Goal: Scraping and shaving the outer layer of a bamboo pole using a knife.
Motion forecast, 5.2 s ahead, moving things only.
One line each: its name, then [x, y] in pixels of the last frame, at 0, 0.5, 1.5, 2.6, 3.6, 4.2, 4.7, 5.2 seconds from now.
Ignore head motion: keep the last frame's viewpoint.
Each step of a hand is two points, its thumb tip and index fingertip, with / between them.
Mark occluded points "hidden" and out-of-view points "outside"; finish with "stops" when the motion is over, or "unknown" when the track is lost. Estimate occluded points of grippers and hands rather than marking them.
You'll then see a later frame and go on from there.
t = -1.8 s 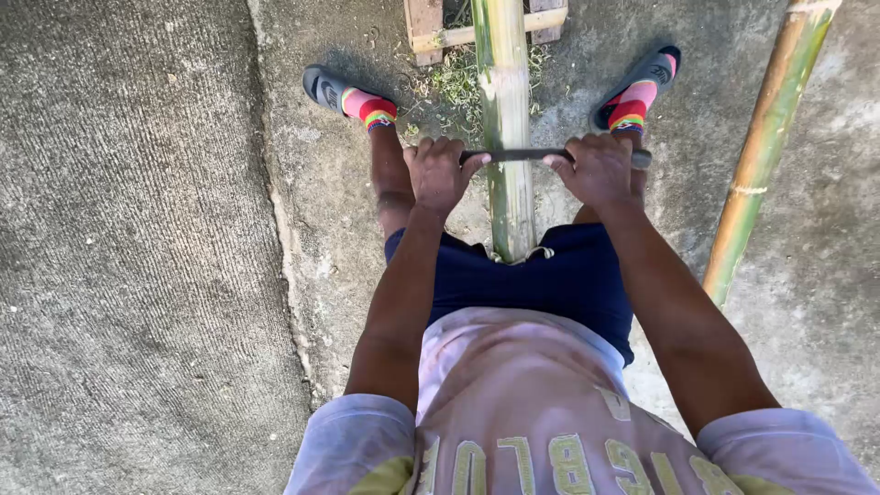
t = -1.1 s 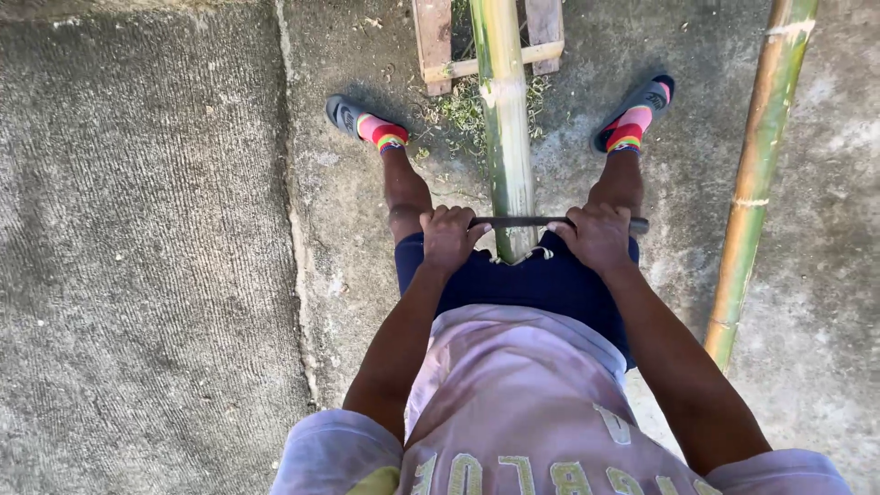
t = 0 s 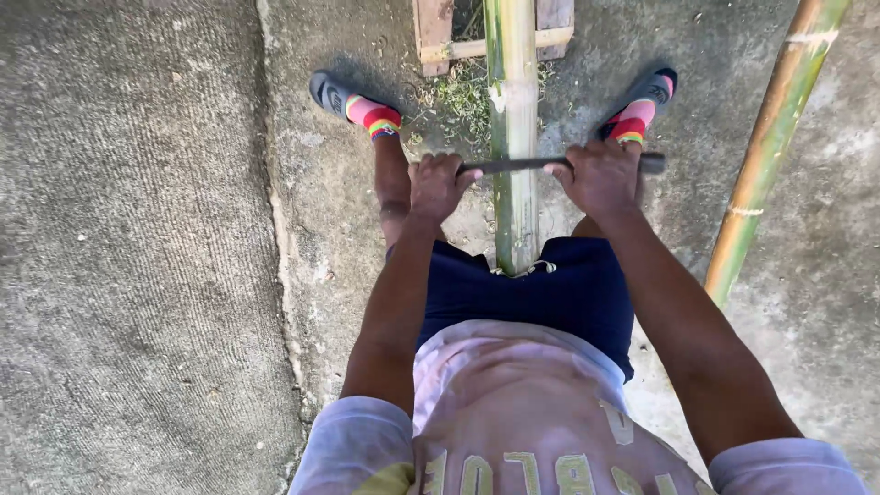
long dark knife: [539, 164] [541, 216] [520, 160] [517, 107] [528, 173] [526, 100] [534, 212] [530, 80]
left hand: [483, 173]/[458, 175] [488, 223]/[465, 218] [476, 164]/[455, 160] [470, 107]/[445, 100] [484, 175]/[461, 175] [484, 101]/[462, 94] [492, 209]/[471, 205] [483, 83]/[462, 72]
right hand: [546, 170]/[572, 163] [554, 223]/[574, 220] [533, 170]/[553, 174] [504, 113]/[527, 120] [517, 179]/[538, 184] [514, 109]/[543, 119] [526, 217]/[547, 222] [525, 93]/[548, 97]

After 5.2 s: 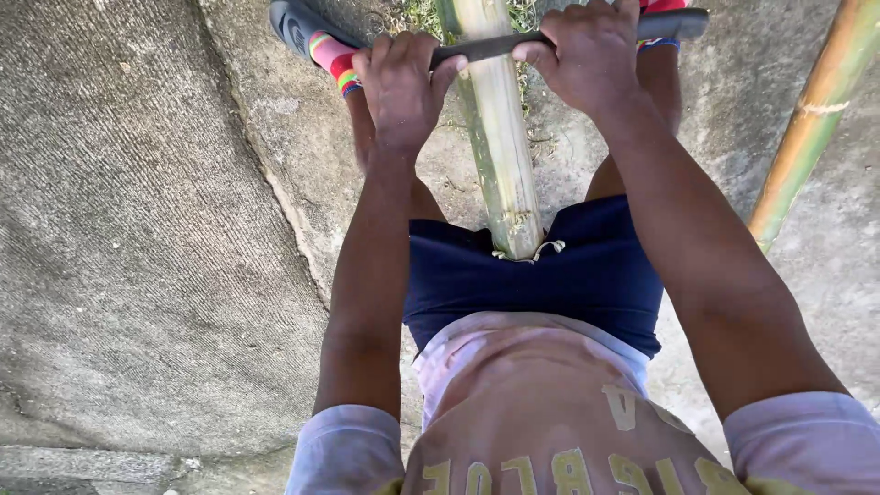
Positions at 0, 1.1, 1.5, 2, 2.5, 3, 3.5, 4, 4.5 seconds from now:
long dark knife: [529, 43] [537, 152] [527, 84] [547, 204] [519, 99] [535, 175] [528, 139] [541, 207] [516, 93]
left hand: [465, 62]/[436, 48] [486, 168]/[462, 155] [470, 99]/[442, 77] [497, 216]/[474, 206] [464, 122]/[437, 116] [481, 192]/[457, 182] [479, 150]/[451, 139] [486, 221]/[462, 216] [453, 118]/[433, 103]
right hand: [524, 62]/[558, 56] [530, 161]/[569, 155] [534, 89]/[575, 85] [546, 206]/[578, 203] [516, 109]/[563, 104] [541, 181]/[574, 179] [530, 144]/[566, 140] [540, 214]/[574, 215] [516, 102]/[564, 98]

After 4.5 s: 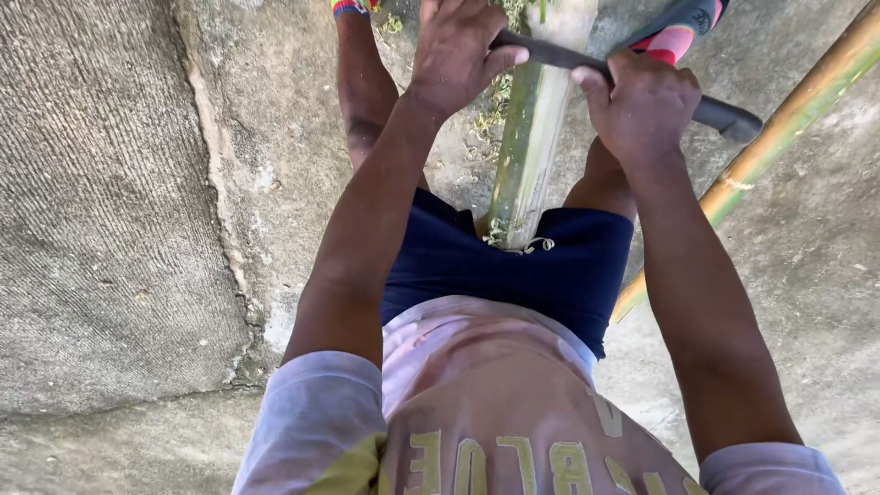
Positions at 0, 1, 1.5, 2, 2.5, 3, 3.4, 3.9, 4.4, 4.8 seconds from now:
long dark knife: [586, 65] [591, 86] [593, 86] [569, 231] [612, 61] [600, 133] [588, 227] [638, 48] [622, 63] [621, 53]
left hand: [527, 64]/[495, 44] [524, 83]/[494, 77] [526, 82]/[495, 71] [510, 226]/[489, 213] [541, 59]/[510, 45] [525, 127]/[498, 118] [516, 220]/[502, 207] [557, 39]/[531, 27] [564, 37]/[545, 15] [563, 35]/[534, 15]
right hand: [576, 74]/[616, 88] [578, 93]/[620, 110] [577, 93]/[621, 110] [557, 228]/[588, 239] [600, 74]/[646, 86] [576, 131]/[619, 149] [574, 233]/[609, 240] [624, 62]/[669, 82] [610, 79]/[646, 90] [618, 67]/[655, 89]

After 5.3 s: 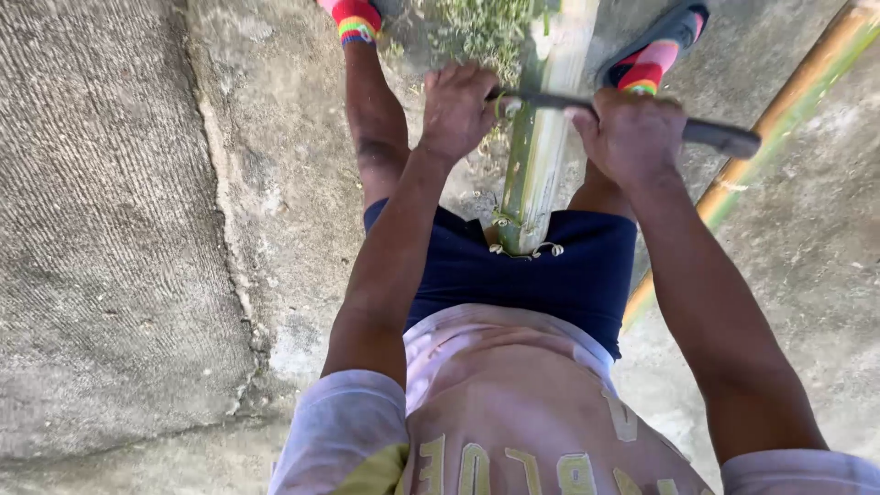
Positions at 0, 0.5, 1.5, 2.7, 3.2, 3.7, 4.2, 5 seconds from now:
long dark knife: [588, 109] [572, 161] [585, 104] [566, 171] [565, 109] [553, 199] [583, 35] [550, 200]
left hand: [514, 98]/[495, 93] [494, 156]/[486, 145] [507, 97]/[484, 92] [498, 164]/[483, 156] [488, 105]/[478, 93] [477, 197]/[474, 188] [488, 33]/[486, 10] [476, 194]/[472, 183]
right hand: [567, 113]/[608, 124] [553, 166]/[582, 174] [563, 109]/[596, 111] [551, 176]/[575, 183] [546, 113]/[579, 122] [537, 205]/[564, 211] [563, 45]/[596, 57] [539, 203]/[559, 206]

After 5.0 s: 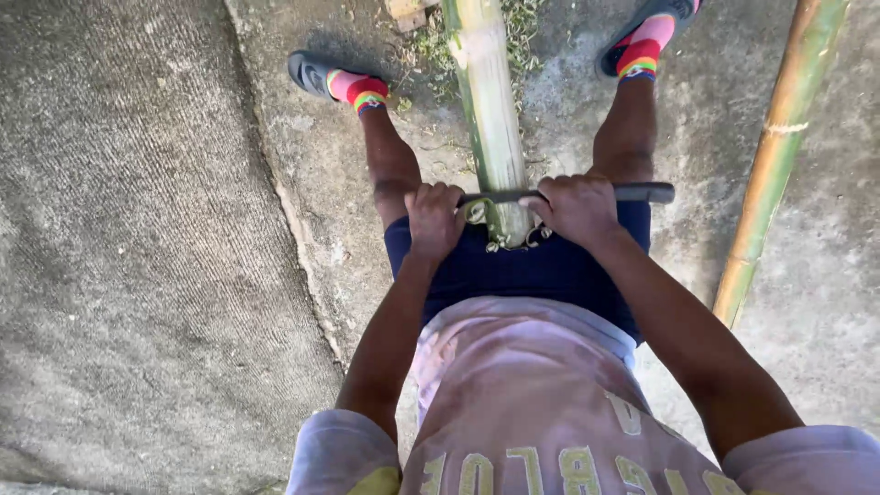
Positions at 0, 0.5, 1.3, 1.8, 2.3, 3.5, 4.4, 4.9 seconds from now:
long dark knife: [539, 195] [516, 59] [545, 175] [519, 67] [527, 154] [533, 174] [530, 165] [531, 200]
left hand: [466, 207]/[459, 197] [439, 83]/[424, 79] [477, 187]/[466, 178] [449, 82]/[434, 76] [473, 170]/[452, 166] [484, 179]/[461, 181] [477, 173]/[455, 171] [476, 209]/[457, 210]
right hand: [527, 200]/[551, 199] [492, 74]/[532, 68] [532, 184]/[561, 184] [503, 73]/[543, 74] [516, 162]/[544, 159] [526, 179]/[555, 179] [524, 169]/[549, 169] [524, 209]/[550, 206]

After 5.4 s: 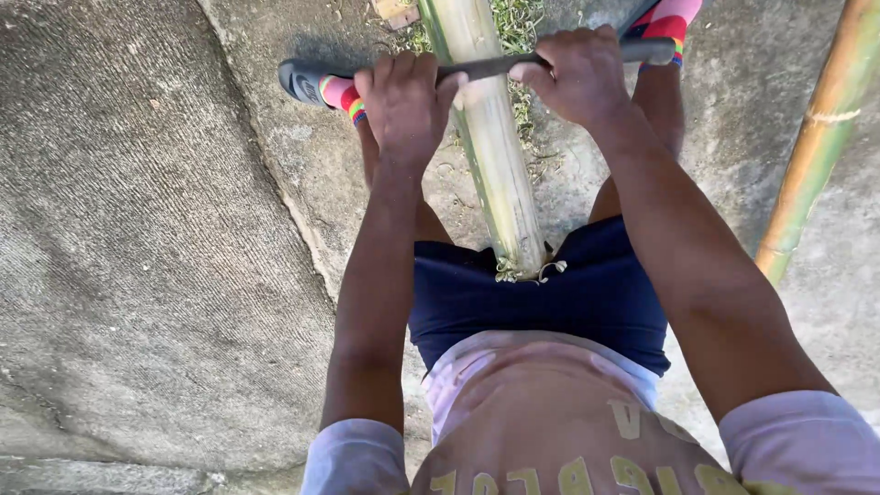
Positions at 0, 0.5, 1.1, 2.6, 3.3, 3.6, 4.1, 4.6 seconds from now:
long dark knife: [520, 62] [533, 182] [506, 72] [515, 127] [490, 70] [491, 99] [502, 137] [521, 198]
left hand: [465, 77]/[432, 76] [485, 199]/[462, 205] [454, 94]/[423, 95] [466, 147]/[442, 150] [446, 84]/[416, 87] [447, 106]/[419, 99] [456, 156]/[430, 161] [469, 221]/[449, 227]
right hand: [509, 76]/[555, 77] [530, 193]/[559, 190] [503, 87]/[536, 85] [510, 139]/[539, 134] [489, 84]/[527, 84] [489, 105]/[521, 101] [497, 148]/[526, 146] [522, 206]/[543, 201]

